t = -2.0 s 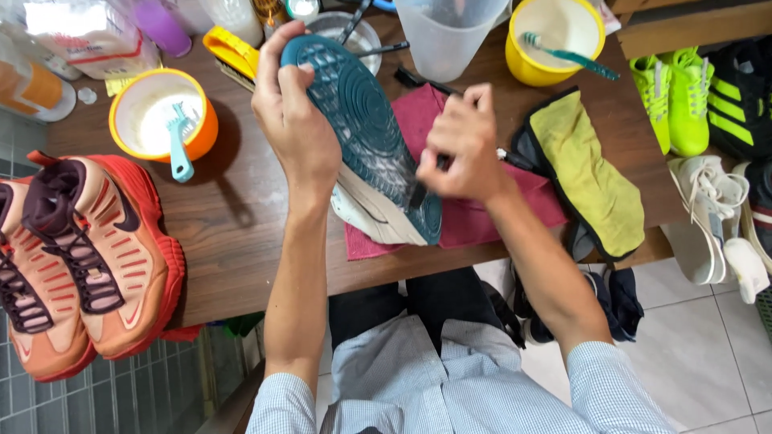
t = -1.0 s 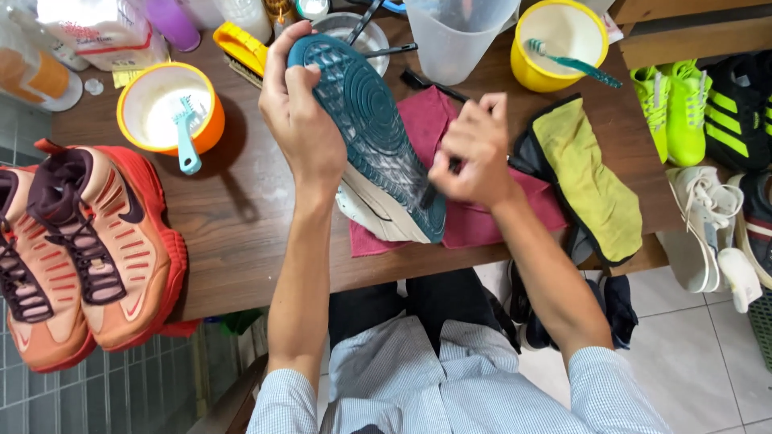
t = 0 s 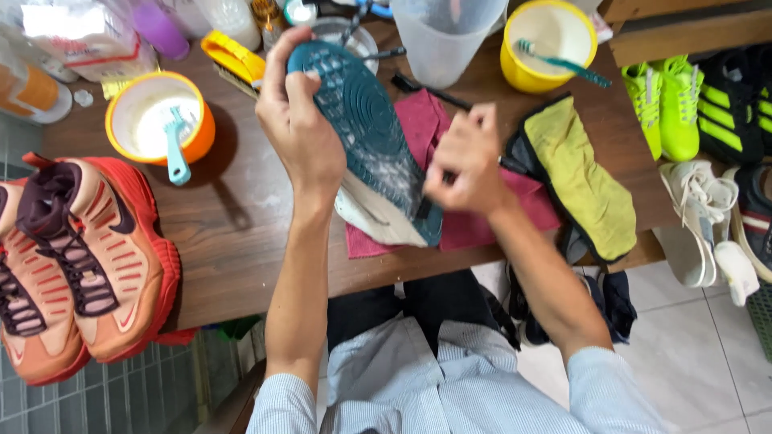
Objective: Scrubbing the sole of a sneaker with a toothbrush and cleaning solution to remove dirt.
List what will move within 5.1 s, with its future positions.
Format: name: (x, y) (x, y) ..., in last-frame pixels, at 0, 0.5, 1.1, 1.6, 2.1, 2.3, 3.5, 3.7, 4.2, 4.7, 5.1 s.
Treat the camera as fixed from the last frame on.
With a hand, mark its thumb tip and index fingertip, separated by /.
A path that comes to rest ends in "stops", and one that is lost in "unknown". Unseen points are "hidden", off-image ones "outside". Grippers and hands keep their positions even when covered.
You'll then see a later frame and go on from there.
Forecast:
white sneaker with teal sole: (368, 143) (370, 139) (370, 138) (378, 136) (377, 136) (376, 134) (379, 135) (380, 133) (383, 134) stops
black scrubbing toothbrush: (446, 180) (454, 169) (447, 192) (460, 172) (457, 191) (461, 185) (459, 201) (460, 199) (466, 192) (473, 184) (466, 192)
left hand: (305, 79)/(315, 35) (306, 71)/(315, 30) (308, 71)/(321, 30) (318, 67)/(333, 31) (318, 68)/(328, 27) (314, 66)/(326, 27) (319, 67)/(332, 27) (315, 62)/(333, 25) (324, 64)/(338, 24) (320, 62)/(336, 22) (325, 60)/(344, 20)
right hand: (440, 163)/(453, 176) (443, 155)/(457, 168) (440, 177)/(451, 187) (452, 153)/(466, 169) (449, 176)/(460, 188) (454, 169)/(465, 181) (448, 187)/(460, 196) (455, 185)/(464, 194) (459, 179)/(468, 188) (462, 168)/(477, 179) (460, 178)/(468, 187)

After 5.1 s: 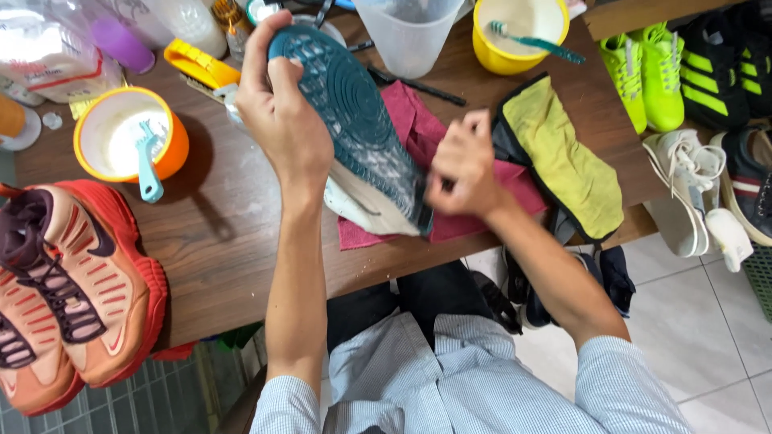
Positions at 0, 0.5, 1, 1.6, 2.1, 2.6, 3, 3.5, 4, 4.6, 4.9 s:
white sneaker with teal sole: (355, 130) (359, 129) (363, 131) (357, 128) (360, 129) (359, 130) (362, 133) (361, 134) (365, 137) (359, 147) (349, 160)
black scrubbing toothbrush: (445, 184) (449, 167) (451, 179) (440, 181) (442, 180) (436, 174) (460, 147) (457, 148) (439, 181) (412, 177) (412, 152)
left hand: (280, 62)/(295, 19) (284, 55)/(297, 17) (297, 62)/(306, 17) (278, 60)/(288, 17) (291, 69)/(296, 19) (289, 75)/(295, 21) (298, 82)/(300, 27) (301, 86)/(301, 30) (312, 90)/(313, 34) (314, 118)/(306, 57) (302, 142)/(292, 80)
right hand: (437, 171)/(447, 179) (438, 151)/(452, 162) (444, 163)/(454, 174) (433, 164)/(444, 177) (434, 163)/(447, 173) (429, 159)/(441, 168) (450, 130)/(466, 144) (449, 134)/(464, 144) (435, 166)/(440, 173) (402, 156)/(422, 164) (406, 132)/(417, 142)

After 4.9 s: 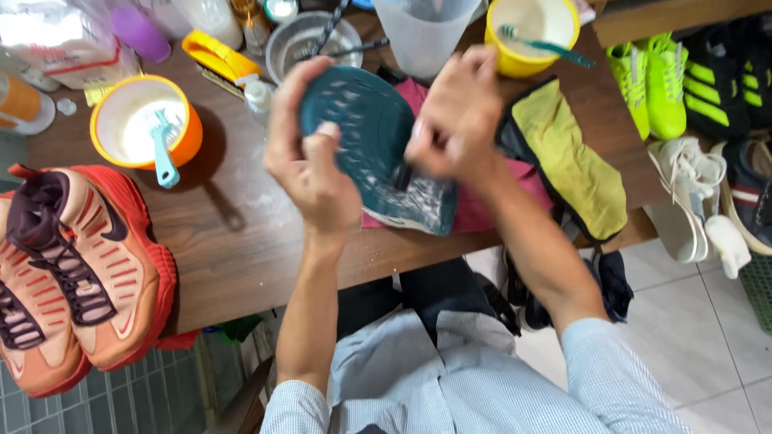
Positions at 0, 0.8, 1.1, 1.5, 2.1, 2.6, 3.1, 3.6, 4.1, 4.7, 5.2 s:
white sneaker with teal sole: (372, 147) (408, 253) (413, 176) (360, 192) (324, 177) (334, 202) (325, 198) (306, 193) (337, 182) stops
black scrubbing toothbrush: (428, 145) (494, 106) (523, 90) (405, 166) (391, 68) (348, 64) (353, 67) (400, 82) (416, 127) (428, 154) (431, 135)
left hand: (327, 129)/(322, 67) (416, 406)/(417, 401) (408, 391)/(415, 329) (367, 233)/(302, 153) (317, 209)/(264, 129) (214, 208)/(277, 167) (207, 196)/(269, 152) (190, 166)/(282, 129) (240, 189)/(318, 134) (245, 194)/(318, 135) (240, 171)/(318, 134)
right hand: (424, 124)/(433, 135) (452, 176)/(433, 173) (450, 189)/(485, 69) (386, 227)/(363, 126) (403, 73)/(389, 58) (359, 63)/(341, 58) (365, 70)/(357, 59) (413, 90)/(395, 95) (408, 102)/(436, 119) (411, 130)/(434, 145) (416, 115)/(431, 127)

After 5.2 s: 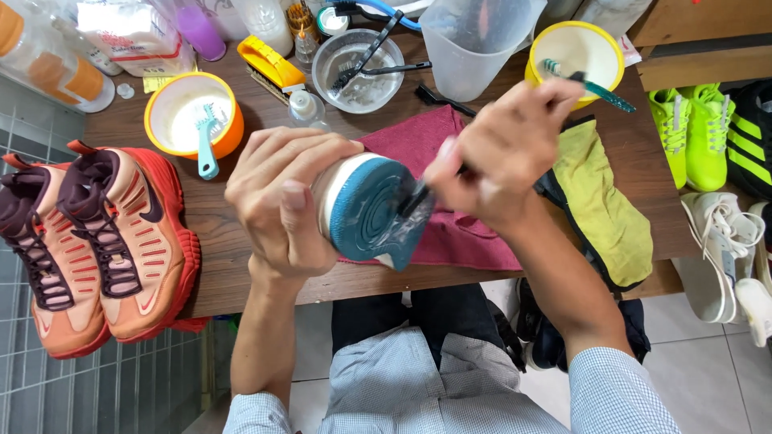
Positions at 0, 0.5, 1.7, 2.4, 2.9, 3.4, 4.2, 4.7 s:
white sneaker with teal sole: (374, 209) (361, 196) (357, 203) (355, 203) (359, 205) (362, 208) (352, 227) (363, 211)
black scrubbing toothbrush: (464, 166) (459, 121) (435, 130) (423, 163) (427, 139) (426, 197) (422, 236) (422, 222)
left hand: (289, 191)/(358, 157) (274, 151)/(347, 136) (252, 163)/(337, 140) (249, 164)/(331, 143) (259, 174)/(333, 146) (276, 182)/(344, 148) (259, 221)/(333, 175) (293, 158)/(351, 152)
right hand: (452, 146)/(465, 159) (454, 86)/(473, 118) (426, 106)/(447, 126) (414, 135)/(429, 159) (418, 109)/(437, 130) (416, 165)/(434, 193) (421, 213)/(426, 239) (417, 200)/(431, 216)

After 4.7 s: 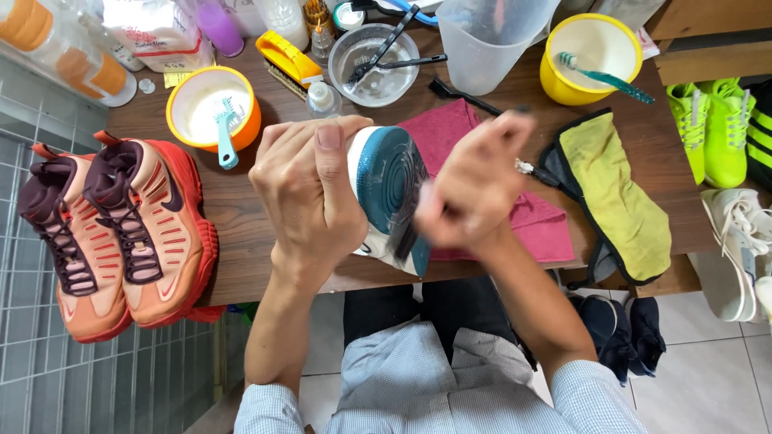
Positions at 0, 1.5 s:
white sneaker with teal sole: (386, 190) (385, 171)
black scrubbing toothbrush: (440, 207) (455, 133)
left hand: (322, 134)/(374, 134) (343, 93)/(373, 111)
right hand: (435, 185)/(449, 202) (446, 103)/(466, 126)

